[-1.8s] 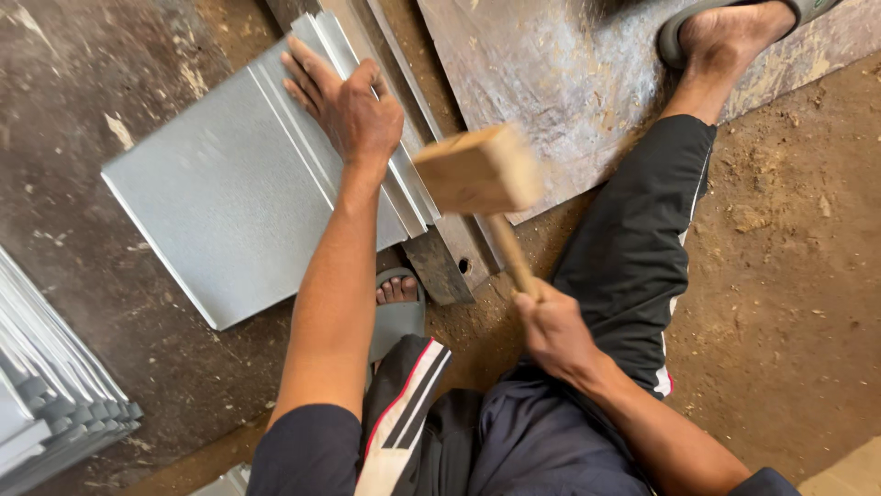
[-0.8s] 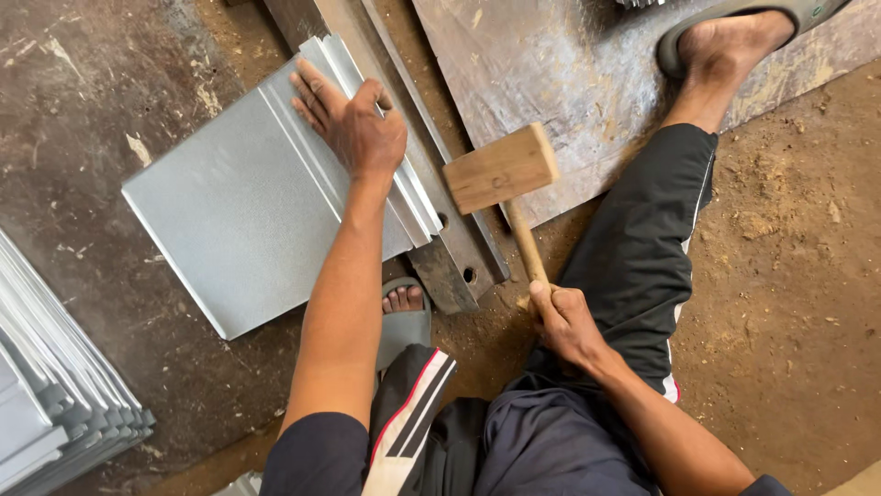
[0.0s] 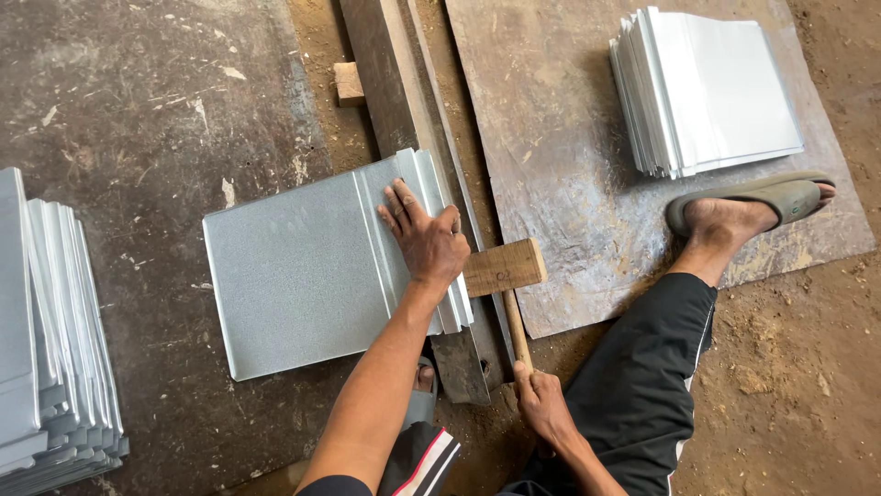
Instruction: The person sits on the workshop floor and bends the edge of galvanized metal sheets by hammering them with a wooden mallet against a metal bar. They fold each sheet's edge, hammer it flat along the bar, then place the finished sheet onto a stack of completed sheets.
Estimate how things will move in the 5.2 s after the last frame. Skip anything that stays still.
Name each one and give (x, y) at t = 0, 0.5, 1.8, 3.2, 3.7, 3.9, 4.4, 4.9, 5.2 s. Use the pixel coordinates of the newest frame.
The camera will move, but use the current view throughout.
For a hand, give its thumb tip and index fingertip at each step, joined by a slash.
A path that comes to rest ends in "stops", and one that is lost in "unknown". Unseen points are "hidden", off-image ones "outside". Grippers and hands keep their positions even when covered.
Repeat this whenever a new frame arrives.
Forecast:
wooden mallet: (507, 287) (716, 142) (657, 190) (552, 292) (492, 241) (629, 208) (603, 162) (545, 155) (500, 164)
left hand: (443, 225)/(453, 226) (449, 225)/(453, 224) (416, 215)/(408, 185) stops
right hand: (519, 361)/(523, 395) (546, 253)/(531, 278) (567, 308)/(544, 326) (558, 393)/(546, 421) (535, 328)/(526, 354) (566, 301)/(545, 320) (537, 255)/(524, 279) (529, 239)/(520, 266) (508, 238)/(503, 266)

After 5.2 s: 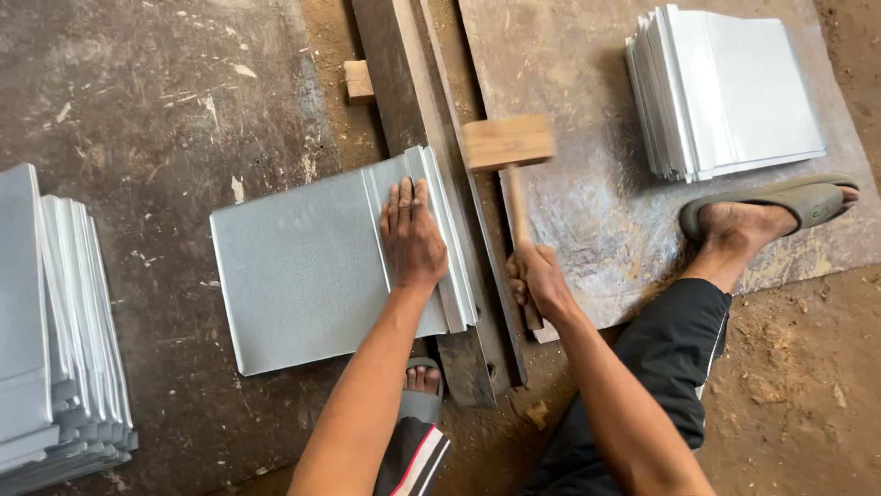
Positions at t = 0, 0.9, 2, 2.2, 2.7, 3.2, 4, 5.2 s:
wooden mallet: (511, 165) (539, 243) (542, 303) (589, 294) (576, 289) (584, 283) (593, 285) (583, 272)
galvanized metal sheet: (340, 265) (333, 257) (331, 260) (333, 256) (127, 249) (125, 379) outside outside
left hand: (425, 217)/(417, 181) (424, 214)/(417, 180) (430, 211)/(421, 175) (456, 229)/(444, 179) (29, 216)/outside outside outside outside
right hand: (517, 240)/(511, 268) (553, 329)/(541, 352) (555, 391)/(545, 422) (576, 361)/(562, 387) (547, 350)/(544, 373) (538, 352)/(546, 349) (555, 344)/(562, 342) (577, 343)/(587, 334)

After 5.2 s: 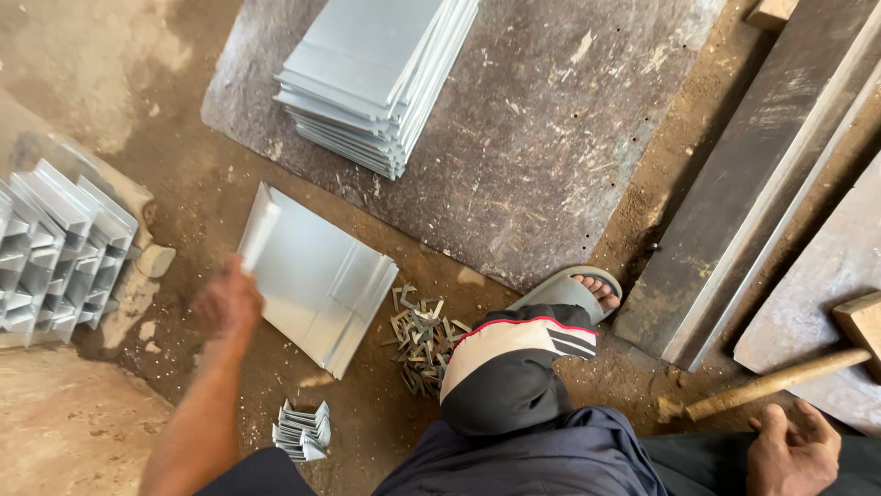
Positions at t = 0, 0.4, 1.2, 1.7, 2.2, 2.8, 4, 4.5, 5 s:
wooden mallet: (856, 355) (856, 355) (856, 355) (856, 355) (877, 362) (830, 286) (749, 346) (732, 332) (851, 377)
galvanized metal sheet: (310, 276) (163, 52) (677, 192) (617, 175) (632, 168) (624, 174) (621, 170) stops
left hand: (250, 276)/(242, 257) (185, 143)/(171, 134) (745, 264)/(774, 259) (558, 251)/(563, 241) (686, 202)/(699, 180) (737, 184)/(771, 153) (757, 193)/(813, 165) (761, 185)/(774, 193) (768, 185)/(778, 189)
right hand: (774, 407)/(794, 411) (785, 383)/(806, 383) (725, 307)/(721, 305) (700, 279)/(726, 272) (776, 382)/(763, 389) (759, 363)/(725, 386) (689, 410)/(667, 424) (684, 400)/(669, 427) (732, 436)/(701, 442)

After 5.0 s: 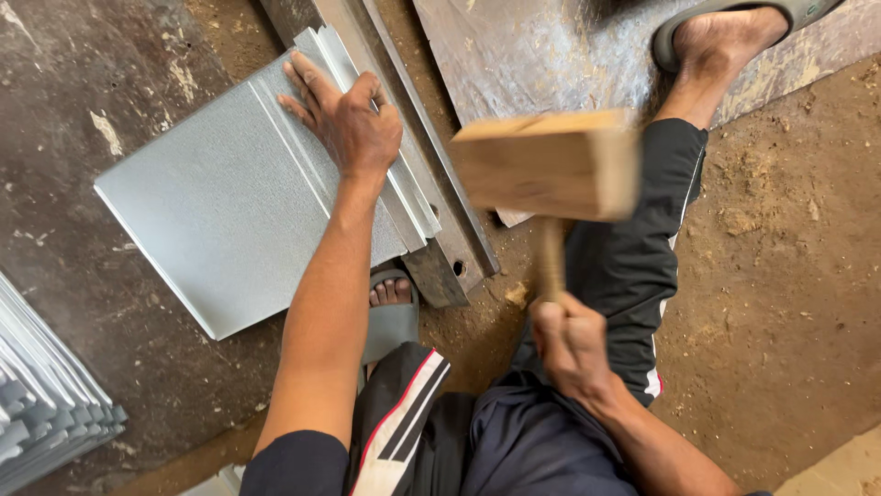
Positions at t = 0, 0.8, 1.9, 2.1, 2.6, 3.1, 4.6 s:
wooden mallet: (548, 190) (678, 222) (473, 168) (497, 3) outside outside (612, 99)
left hand: (372, 96)/(381, 93) (370, 97)/(377, 98) (391, 114)/(395, 111) (389, 115)/(394, 111) (389, 122)/(393, 116) (392, 116)/(393, 105) (344, 122)/(325, 81)
right hand: (542, 309)/(535, 328) (549, 310)/(535, 325) (499, 240)/(508, 269) (510, 184)/(503, 214) (492, 147)/(483, 180) (479, 135)/(474, 175) (517, 224)/(508, 258)

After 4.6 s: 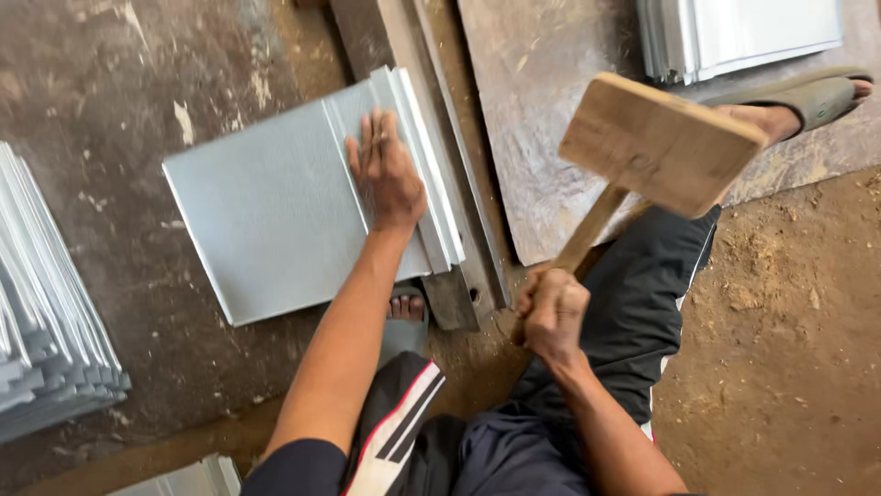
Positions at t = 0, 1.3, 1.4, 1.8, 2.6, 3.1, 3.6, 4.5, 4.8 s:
wooden mallet: (639, 165) (647, 115) (539, 115) (547, 77) (494, 74) (470, 119) (485, 167) (571, 223) (591, 230)
galvanized metal sheet: (311, 200) (310, 195) (307, 197) (312, 195) (309, 199) (308, 198) (315, 196) (333, 193) (329, 192)
right hand: (537, 262)/(523, 293) (539, 234)/(523, 255) (527, 224)/(517, 248) (519, 186)/(511, 223) (507, 163)/(502, 197) (515, 190)/(504, 220) (527, 247)/(516, 272) (539, 309)/(526, 338) (543, 323)/(526, 348)

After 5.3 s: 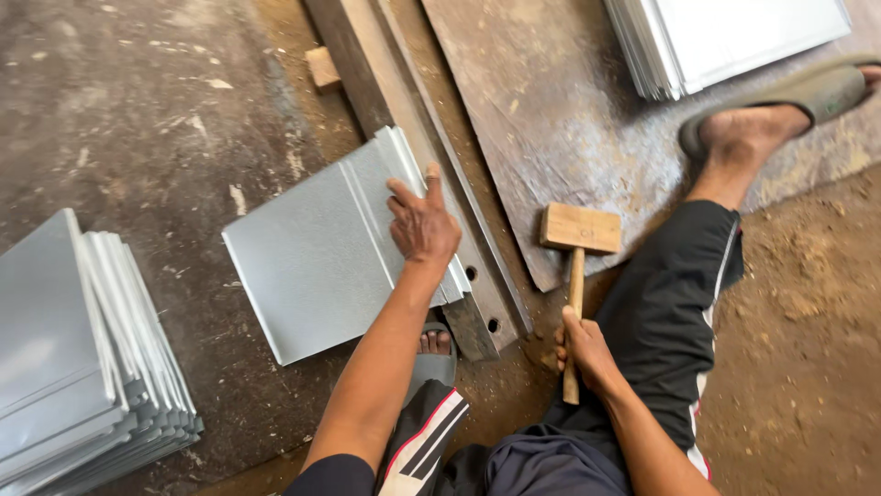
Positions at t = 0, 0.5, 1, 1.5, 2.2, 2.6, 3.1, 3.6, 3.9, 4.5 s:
wooden mallet: (580, 248) (576, 244) (571, 231) stops
galvanized metal sheet: (344, 248) (107, 324) (8, 425) outside outside outside outside outside outside hidden
galvanized metal sheet: outside outside outside outside outside outside outside (156, 377) (334, 261) (356, 259)
left hand: (442, 214)/(432, 162) (47, 321)/outside outside (21, 486)/(15, 495) outside outside outside (354, 368)/(339, 361) (464, 277)/(466, 264) (369, 350)/(364, 341)
right hand: (567, 307)/(562, 337) (554, 314)/(556, 322) (575, 267)/(592, 264) (582, 269)/(594, 268) (609, 294)/(610, 295) (596, 295)/(598, 295) (567, 282)/(570, 277) (395, 394)/(391, 351) (461, 293)/(462, 286) (440, 253)/(463, 250)

